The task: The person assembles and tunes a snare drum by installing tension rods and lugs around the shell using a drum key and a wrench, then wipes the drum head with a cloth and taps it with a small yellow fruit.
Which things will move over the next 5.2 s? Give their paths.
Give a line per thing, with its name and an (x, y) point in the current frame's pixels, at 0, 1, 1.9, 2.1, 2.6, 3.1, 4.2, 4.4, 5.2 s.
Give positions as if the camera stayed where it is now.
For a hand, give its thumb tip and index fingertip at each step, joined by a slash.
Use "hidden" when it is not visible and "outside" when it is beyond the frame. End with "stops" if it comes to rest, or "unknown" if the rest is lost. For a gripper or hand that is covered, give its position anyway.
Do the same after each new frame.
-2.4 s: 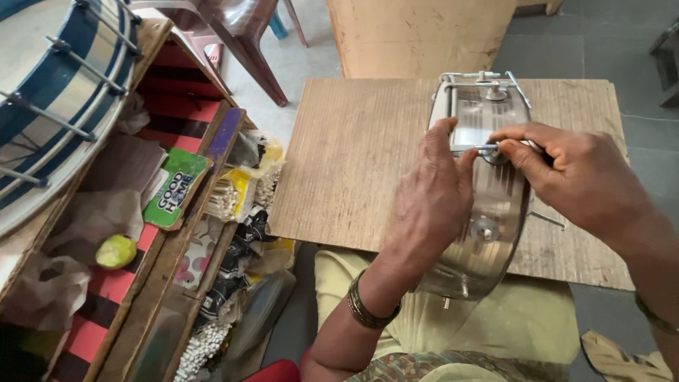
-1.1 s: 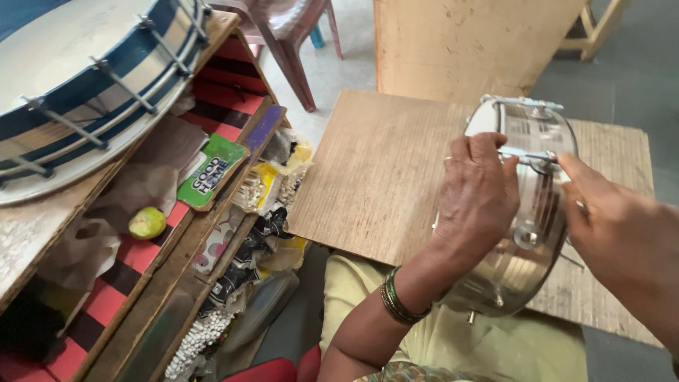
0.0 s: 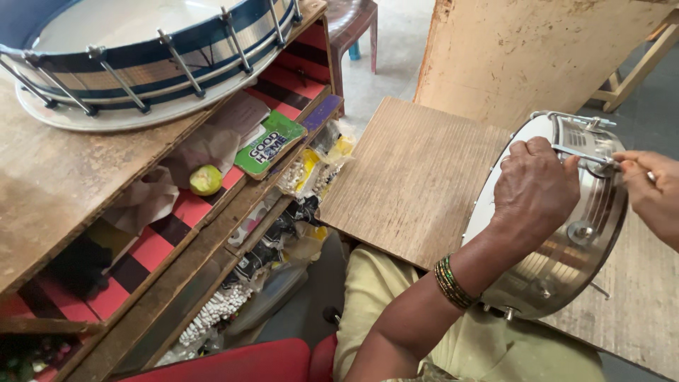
steel snare drum: (546, 218) (549, 222) (576, 222) (575, 219) (575, 211) (575, 211) (564, 215) (569, 216) (563, 216)
small steel wrench: (649, 176) (642, 209) (638, 221) hidden hidden hidden (658, 226) (645, 246) hidden
hooked steel tension rod: (584, 155) (599, 161) (593, 177) (593, 177) (580, 180) (582, 169) (601, 187) (596, 184) (600, 190)
left hand: (581, 160)/(540, 152) (586, 161)/(544, 151) (556, 177)/(532, 167) (550, 180)/(527, 167) (545, 184)/(521, 171) (549, 175)/(525, 167) (557, 182)/(560, 169) (559, 183)/(564, 168) (556, 185)/(567, 166)
right hand: (625, 163)/(621, 155) (617, 187)/(616, 169) (615, 205)/(623, 180) (607, 205)/(618, 184) (598, 203)/(607, 188) (597, 194)/(605, 179) (630, 206)/(621, 195) (628, 203)/(611, 192) (567, 226)/(580, 202)

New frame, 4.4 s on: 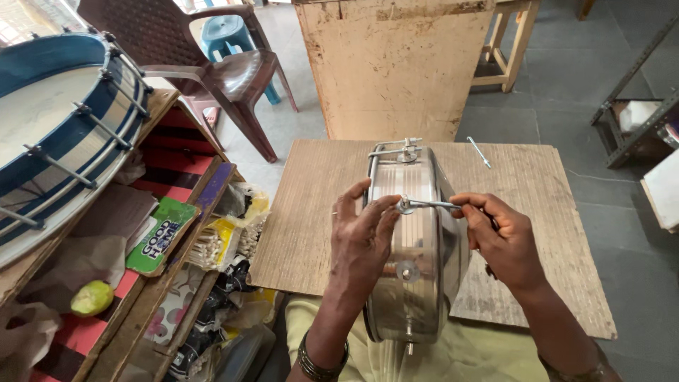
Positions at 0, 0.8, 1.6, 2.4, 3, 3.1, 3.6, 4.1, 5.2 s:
steel snare drum: (414, 244) (410, 245) (411, 249) (427, 263) (417, 266) (415, 248) (410, 226) (411, 221) (412, 210)
small steel wrench: (491, 246) hidden hidden hidden hidden hidden (472, 304) (491, 230) (416, 194)
hooked steel tension rod: (433, 204) (408, 226) hidden (503, 255) stops
hooked steel tension rod: (394, 152) (394, 152) (394, 152) (417, 181) (391, 201) (388, 195) (395, 205) (394, 203) (399, 200)
left hand: (397, 215)/(397, 200) (396, 217)/(398, 198) (397, 226)/(401, 209) (406, 186)/(405, 182) (392, 203)/(380, 199) (386, 202)/(375, 201) (398, 203)/(385, 201) (392, 204)/(386, 199) (401, 204)/(403, 194)
right hand: (467, 211)/(454, 203) (402, 261)/(402, 238) (476, 226)/(485, 224) (440, 333)/(439, 341) (435, 324)/(427, 318) (438, 300)/(432, 291) (462, 260)/(453, 254) (581, 202)/(573, 194) (402, 203)/(419, 174)

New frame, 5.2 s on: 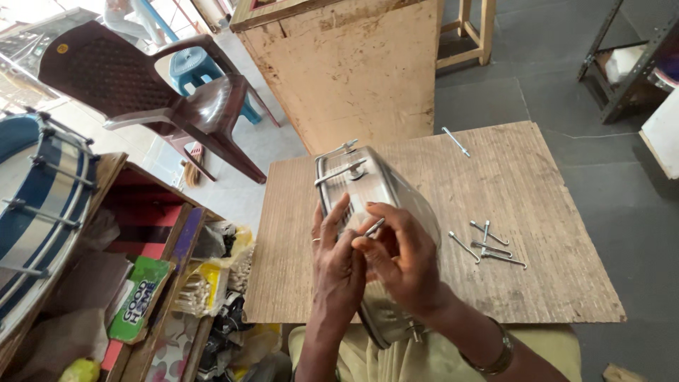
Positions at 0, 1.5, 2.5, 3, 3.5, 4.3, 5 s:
steel snare drum: (377, 242) (377, 250) (387, 236) (384, 246) (372, 264) (358, 272) (366, 270)
small steel wrench: (373, 228) (414, 194) (473, 216) (440, 209) (365, 203) (381, 247) (372, 187)
hooked steel tension rod: (361, 233) (367, 230) (370, 226) (375, 226) (358, 237) (353, 240) (348, 240)
left hand: (362, 239)/(366, 224) (356, 238)/(355, 224) (352, 235)/(355, 229) (365, 231)/(368, 220) (366, 236)/(362, 225) (363, 235)/(356, 226) (358, 236)/(350, 228)
right hand: (361, 240)/(373, 207) (431, 169)/(430, 152) (480, 197)/(479, 184) (446, 185)/(449, 171) (354, 175)/(353, 161) (390, 278)/(395, 279) (355, 151)/(354, 146)

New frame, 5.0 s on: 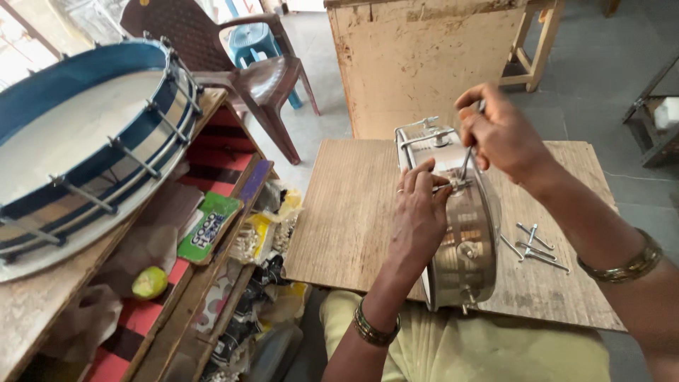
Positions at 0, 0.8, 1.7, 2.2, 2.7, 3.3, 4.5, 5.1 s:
steel snare drum: (451, 220) (463, 206) (466, 209) (465, 210) (460, 205) (453, 208) stops
small steel wrench: (470, 149) (466, 206) (465, 159) (494, 169) (472, 155) (478, 210) (486, 195) (455, 156)
right hand: (464, 113)/(461, 110) (457, 243)/(458, 235) (467, 146)/(462, 141) (500, 158)/(499, 148) (467, 116)/(461, 117) (493, 227)/(493, 234) (487, 219)/(485, 217) (448, 134)/(445, 126)

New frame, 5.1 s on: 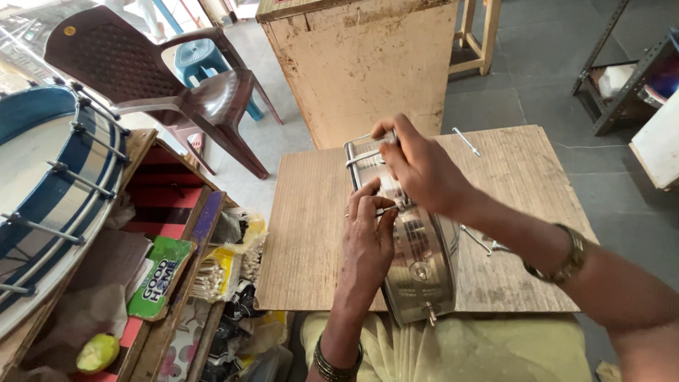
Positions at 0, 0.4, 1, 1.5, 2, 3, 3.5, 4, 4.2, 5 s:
steel snare drum: (405, 231) (407, 231) (413, 240) (408, 244) (402, 244) (403, 243) (407, 244) (410, 246) (412, 247) (407, 243)
small steel wrench: (397, 172) (422, 234) hidden hidden hidden hidden hidden hidden hidden hidden
left hand: (393, 211)/(387, 204) (396, 212)/(391, 204) (395, 212)/(366, 198) (397, 213)/(364, 200) (397, 213)/(360, 197) (395, 228)/(366, 206) (394, 228)/(365, 205) (373, 211)/(366, 203) stops
right hand: (385, 150)/(381, 141) (423, 277)/(426, 270) (417, 207)/(412, 192) (410, 217)/(411, 191) (417, 212)/(420, 199) (420, 206)/(428, 188) (424, 210)/(423, 190) (420, 212)/(419, 194) (421, 209)/(432, 193) (423, 226)/(419, 195)

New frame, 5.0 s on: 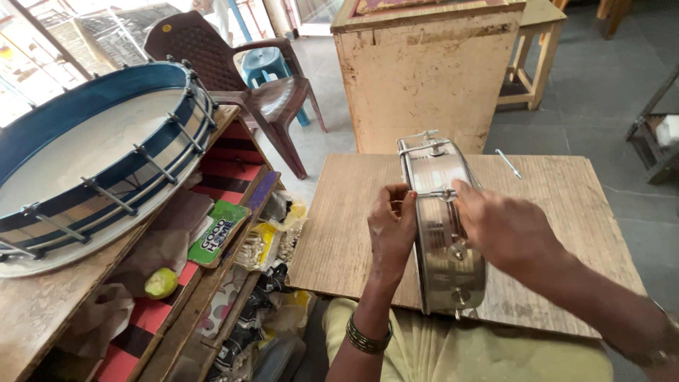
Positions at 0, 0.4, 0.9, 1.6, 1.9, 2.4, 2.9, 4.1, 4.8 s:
hooked steel tension rod: (433, 194) (428, 193) (434, 193) (437, 193) (438, 192) (431, 193) (441, 192) (455, 192) (466, 182)
left hand: (413, 194)/(407, 190) (413, 195)/(405, 190) (413, 194)/(406, 189) (415, 194)/(406, 188) (417, 197)/(409, 195) (410, 196)/(407, 197) (414, 195)/(410, 191) (437, 209)/(432, 201) (422, 210)/(424, 194)
right hand: (461, 210)/(460, 184) (454, 225)/(456, 188) (455, 202)/(467, 167) (463, 196)/(462, 181) (463, 199)/(465, 185) (458, 199)/(462, 186) (468, 194)/(473, 183) (477, 175)/(478, 163) (487, 167)/(491, 162)

